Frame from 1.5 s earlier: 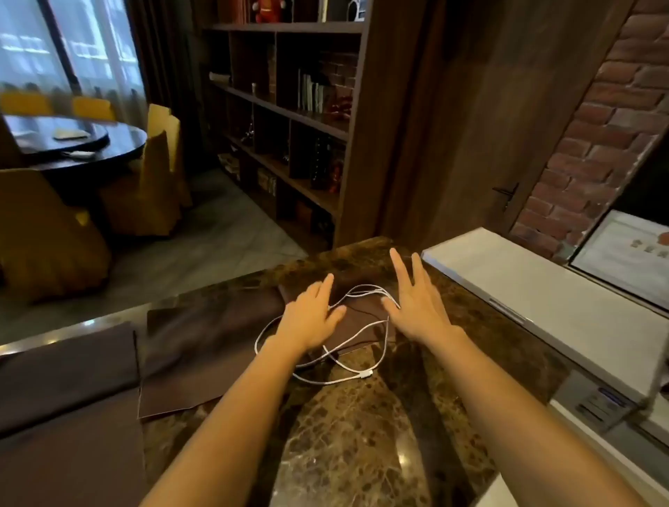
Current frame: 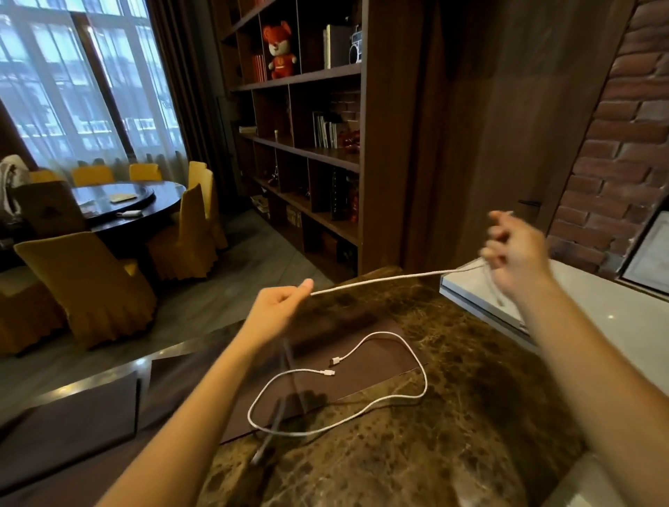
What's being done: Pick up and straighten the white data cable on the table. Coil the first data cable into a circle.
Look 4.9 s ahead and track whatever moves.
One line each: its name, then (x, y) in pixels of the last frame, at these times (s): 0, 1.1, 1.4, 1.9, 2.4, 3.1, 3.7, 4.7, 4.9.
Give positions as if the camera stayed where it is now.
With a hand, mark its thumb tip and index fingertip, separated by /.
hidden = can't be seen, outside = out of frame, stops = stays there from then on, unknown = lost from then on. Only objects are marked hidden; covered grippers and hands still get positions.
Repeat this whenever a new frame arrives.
white data cable: (376, 280) (375, 367) (355, 354) (328, 318) (301, 449) (266, 432) outside outside outside
left hand: (312, 280)/(296, 310) (391, 317)/(398, 323) (355, 320)/(364, 326) (277, 307)/(287, 309) (317, 323)/(325, 327) (360, 403)/(372, 405) (425, 492)/outside outside outside
right hand: (500, 217)/(491, 216) (393, 281)/(376, 277) (370, 303)/(373, 310) (384, 313)/(389, 353) (353, 343)/(345, 359) (365, 394)/(350, 408) (439, 386)/(418, 405) (480, 399)/(471, 396) (475, 411)/(465, 408)

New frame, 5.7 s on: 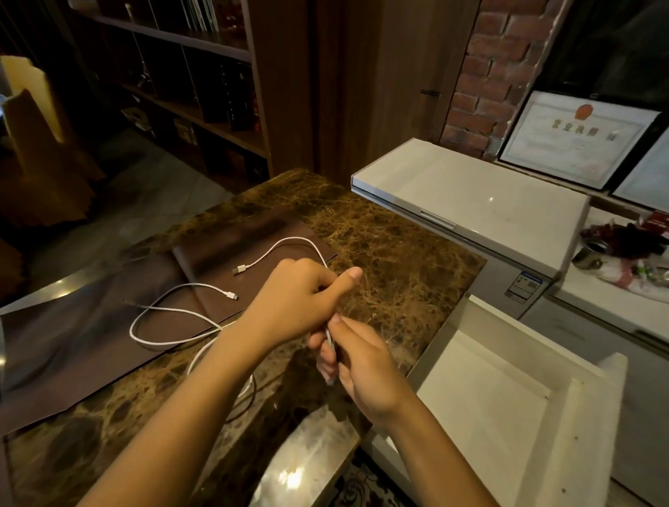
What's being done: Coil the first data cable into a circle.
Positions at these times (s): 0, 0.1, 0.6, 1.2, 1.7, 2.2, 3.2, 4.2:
white data cable: (328, 337) (314, 343) (347, 345) (342, 351) (331, 357) (329, 361) (343, 335) (320, 364)
left hand: (360, 266)/(314, 304) (359, 265)/(315, 301) (361, 348)/(372, 380) (352, 354)/(339, 386) (344, 306)/(318, 347) (353, 293)/(315, 331) (341, 350)/(352, 382) (339, 288)/(299, 334)
right hand: (330, 313)/(310, 344) (327, 317)/(317, 349) (377, 270)/(362, 284) (343, 304)/(330, 327) (331, 337)/(317, 369) (328, 340)/(307, 377) (361, 272)/(343, 286) (323, 330)/(297, 366)

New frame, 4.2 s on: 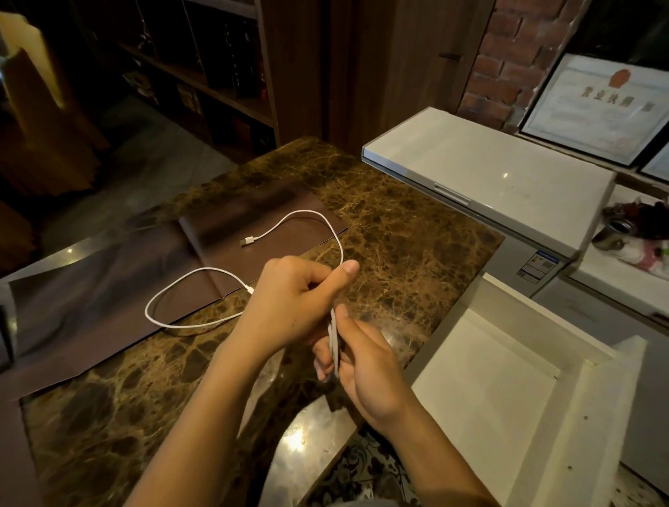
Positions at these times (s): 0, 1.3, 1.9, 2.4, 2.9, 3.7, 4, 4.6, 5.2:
white data cable: (333, 340) (326, 316) (344, 306) (355, 290) (346, 281) (327, 298) (320, 346) (307, 356) (341, 311)
left hand: (355, 261)/(312, 308) (344, 250)/(305, 299) (335, 285)/(336, 333) (336, 310)/(352, 331) (343, 327)/(359, 341) (337, 299)/(325, 348) (341, 281)/(322, 324) (339, 269)/(293, 301) (322, 275)/(345, 305)
right hand: (337, 304)/(309, 341) (317, 315)/(280, 329) (336, 302)/(301, 310) (354, 252)/(314, 257) (343, 240)/(315, 237) (318, 283)/(293, 291) (314, 328)/(296, 341) (294, 318)/(274, 358) (347, 283)/(350, 341)

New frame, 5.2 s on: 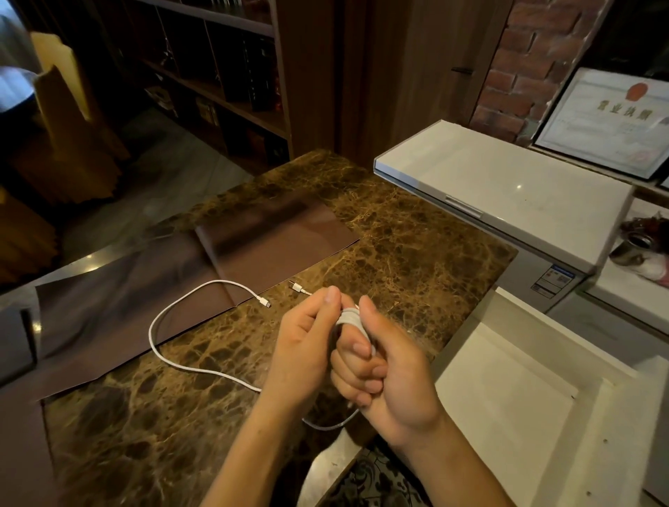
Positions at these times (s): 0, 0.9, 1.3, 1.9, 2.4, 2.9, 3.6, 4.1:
white data cable: (353, 324) (352, 339) (351, 350) (348, 347) (350, 348) (352, 348) (343, 366) (319, 348)
left hand: (335, 288)/(356, 318) (342, 306)/(360, 346) (348, 359)/(366, 352) (337, 348)/(360, 342) (348, 362)/(362, 354) (323, 379)/(331, 382) (347, 337)/(359, 346) (310, 324)/(320, 328)
right hand: (360, 297)/(362, 354) (360, 300)/(344, 343) (368, 301)/(365, 334) (364, 308)/(348, 332) (365, 310)/(349, 342) (367, 300)/(369, 339) (348, 313)/(342, 348) (354, 365)/(349, 368)

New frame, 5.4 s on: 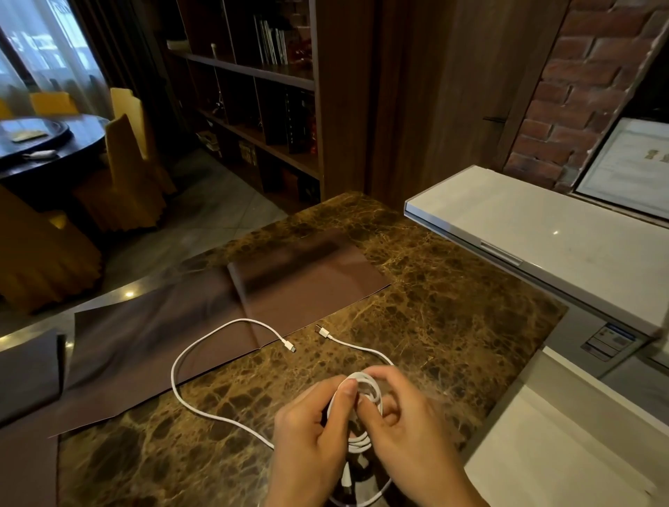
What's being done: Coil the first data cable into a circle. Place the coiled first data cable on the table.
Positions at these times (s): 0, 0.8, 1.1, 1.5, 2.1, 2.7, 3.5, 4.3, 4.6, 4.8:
white data cable: (358, 411) (373, 409) (352, 407) (295, 408) (156, 439) (124, 485) (124, 470) (119, 482) stops
white data cable: (267, 441) (267, 441) (267, 441) (267, 441) (267, 441) (267, 441) (267, 441) (273, 453) (288, 449) (306, 433)
left hand: (350, 383)/(365, 377) (360, 382)/(373, 382) (339, 376)/(358, 382) (281, 377)/(302, 378) (148, 465)/(133, 426) (108, 495)/(100, 459) (170, 483)/(148, 436) (271, 468)/(279, 416) (312, 450)/(326, 427) (303, 422)/(306, 412)
right hand: (352, 398)/(353, 384) (411, 366)/(413, 355) (378, 368)/(377, 350) (340, 362)/(338, 345) (177, 431)/(175, 391) (141, 466)/(146, 435) (227, 410)/(228, 389) (296, 441)/(300, 422) (316, 438)/(314, 451) (344, 430)/(347, 449)

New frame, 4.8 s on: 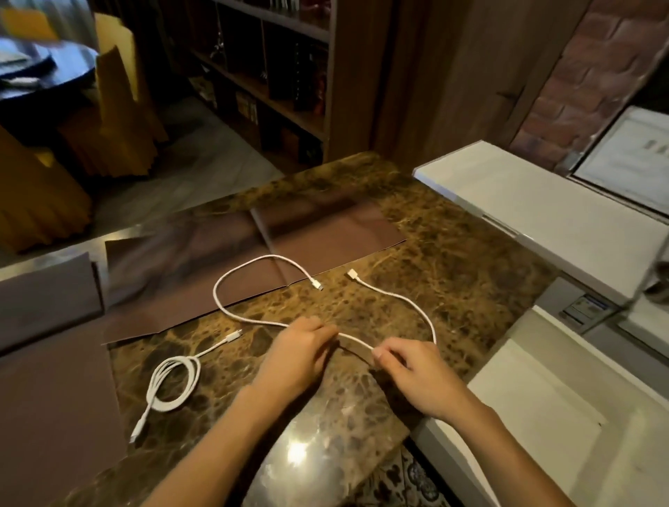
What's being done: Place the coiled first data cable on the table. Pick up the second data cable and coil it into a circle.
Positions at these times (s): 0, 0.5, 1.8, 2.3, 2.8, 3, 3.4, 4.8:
white data cable: (355, 340) (378, 266) (367, 233) (350, 267) (367, 315) (379, 332) (375, 366) (373, 352)
left hand: (336, 343)/(336, 337) (423, 313)/(430, 287) (427, 290)/(432, 268) (441, 294)/(434, 281) (455, 312)/(466, 320) (458, 326)/(478, 344) (474, 341)/(475, 367) (457, 294)/(425, 326)
right hand: (375, 349)/(375, 365) (436, 305)/(431, 322) (441, 304)/(421, 308) (478, 278)/(446, 287) (491, 280)/(452, 282) (493, 259)/(458, 260) (489, 253)/(468, 263) (427, 319)/(415, 341)

